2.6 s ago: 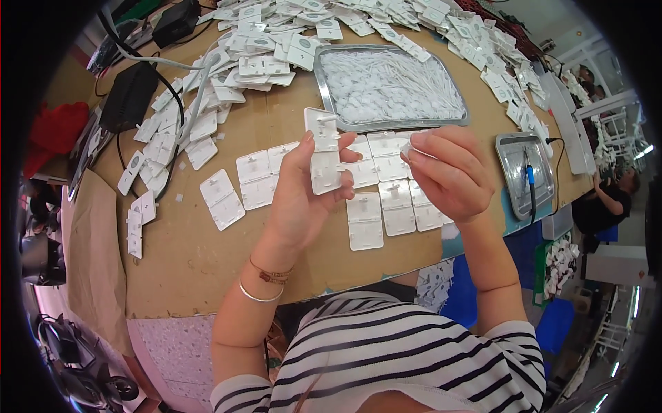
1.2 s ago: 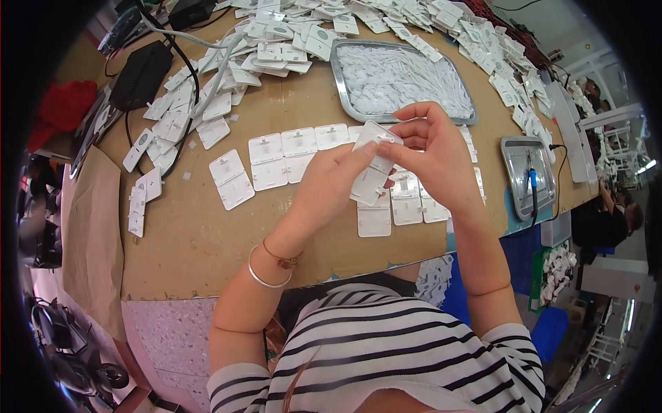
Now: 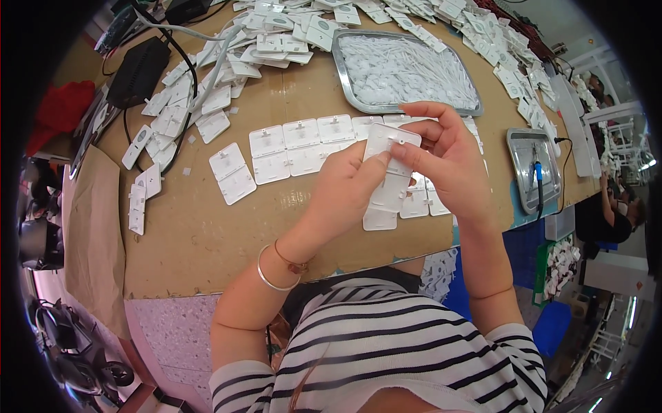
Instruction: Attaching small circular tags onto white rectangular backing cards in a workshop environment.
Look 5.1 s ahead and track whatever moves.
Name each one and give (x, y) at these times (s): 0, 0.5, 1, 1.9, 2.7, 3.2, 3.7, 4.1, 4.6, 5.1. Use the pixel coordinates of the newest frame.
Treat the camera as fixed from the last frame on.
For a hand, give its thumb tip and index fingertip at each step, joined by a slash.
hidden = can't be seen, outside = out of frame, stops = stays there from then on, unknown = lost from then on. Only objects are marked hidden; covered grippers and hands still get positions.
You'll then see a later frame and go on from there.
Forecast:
white rectangular backing card: (390, 165) (355, 185) (348, 204) stops
white rectangular backing card: hidden hidden hidden hidden (355, 121) (368, 131) (377, 143) (377, 142) (371, 143) (335, 122)
small white round tag: hidden hidden hidden hidden (371, 150) (372, 137) hidden hidden hidden hidden
left hand: (383, 156)/(401, 159) (352, 178)/(339, 182) (341, 183)/(308, 200) (265, 62)/(270, 46) (346, 113)/(337, 104) (358, 131)/(358, 122) (369, 149)/(363, 139) (369, 155)/(366, 134) (360, 148)/(359, 146) (322, 119)/(330, 126)
right hand: (396, 151)/(403, 112) (379, 166)/(375, 153) (395, 186)/(396, 168) (409, 74)/(409, 71) (378, 154)/(382, 144) (383, 147)/(389, 139) (388, 159)/(395, 155) (394, 156)/(395, 147) (384, 153)/(383, 155) (403, 83)/(404, 78)

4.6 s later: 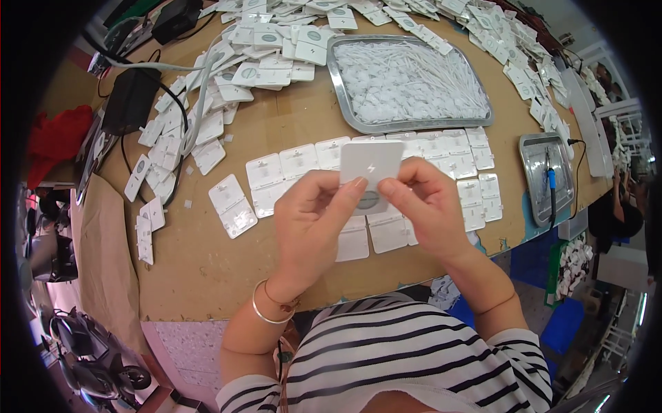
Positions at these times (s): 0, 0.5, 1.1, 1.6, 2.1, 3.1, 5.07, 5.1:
white rectangular backing card: (369, 178) (330, 153) (320, 177) (326, 186) (350, 194) (316, 250) (314, 269) (314, 269)
left hand: (358, 188)/(357, 182) (316, 154)/(327, 158) (332, 167)/(349, 172) (309, 157)/(370, 159) (309, 157)/(387, 179) (293, 228)/(307, 244) (347, 163)/(362, 163) (343, 160)/(362, 163)
right hand: (384, 187)/(383, 188) (406, 92)/(407, 86) (426, 107)/(412, 94) (391, 174)/(382, 161) (374, 170)/(375, 162) (347, 220)/(346, 199) (372, 167)/(385, 158) (370, 168)/(383, 158)

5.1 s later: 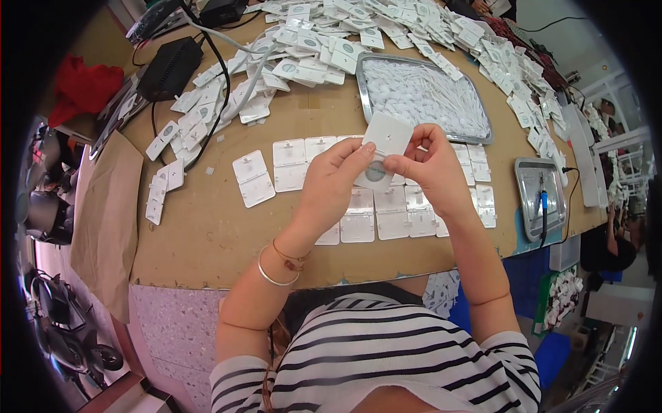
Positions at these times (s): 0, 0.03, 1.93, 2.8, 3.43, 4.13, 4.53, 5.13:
white rectangular backing card: (383, 151) (383, 151) (372, 144) (381, 158) (372, 177) (297, 214) stops
left hand: (371, 146)/(381, 152) (368, 143)/(381, 151) (341, 126)/(395, 155) (363, 148)/(393, 188) (373, 172)/(360, 188) (292, 155)/(265, 172) (259, 106)/(254, 104) (258, 110)/(248, 106)
right hand: (389, 155)/(400, 151) (388, 155)/(399, 152) (390, 149)/(392, 144) (391, 144)/(405, 137) (388, 159)/(402, 143) (382, 175)/(378, 170) (424, 90)/(427, 84) (417, 95)/(419, 95)

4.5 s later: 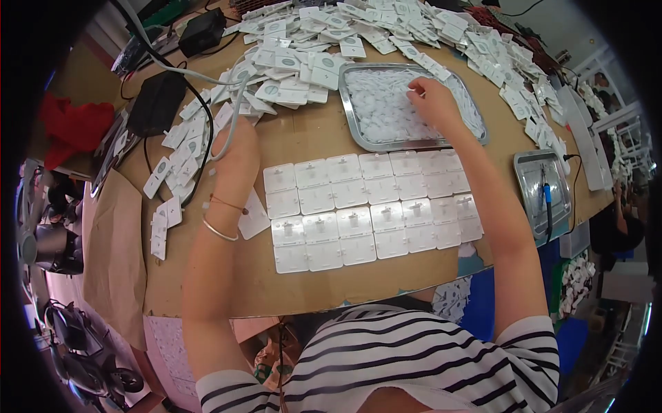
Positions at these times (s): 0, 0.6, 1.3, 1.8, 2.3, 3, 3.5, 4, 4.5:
white rectangular backing card: hidden hidden (344, 153) (379, 177) (380, 182) (329, 165) (348, 174) (339, 179) (357, 196)
small white round tag: hidden hidden (377, 151) (384, 182) hidden hidden hidden hidden hidden
left hand: (245, 134)/(240, 133) (245, 138)/(234, 135) (346, 164)/(345, 152) (377, 182)/(377, 179) (371, 184)/(372, 184) (310, 158)/(330, 162) (323, 163)/(346, 164) (325, 164)/(349, 166) (354, 192)/(384, 202)
right hand: (410, 95)/(413, 88) (402, 103)/(405, 101) (388, 164)/(386, 156) (389, 191)/(394, 183) (385, 196)/(392, 193) (405, 117)/(404, 112) (381, 146)/(387, 145) (379, 174)/(379, 169) (370, 186)/(373, 182)

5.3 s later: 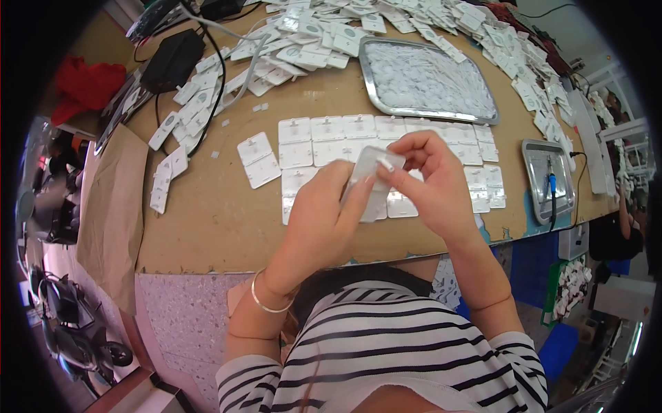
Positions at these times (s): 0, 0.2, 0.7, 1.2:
white rectangular backing card: (372, 183) (276, 207) (274, 206) hidden
left hand: (367, 182)/(359, 184) (271, 204)/(271, 215) (281, 181)/(253, 154) (411, 244)/(406, 161)
right hand: (387, 167)/(399, 145) (362, 196)/(357, 177) (427, 211)/(424, 195) (562, 206)/(550, 199)

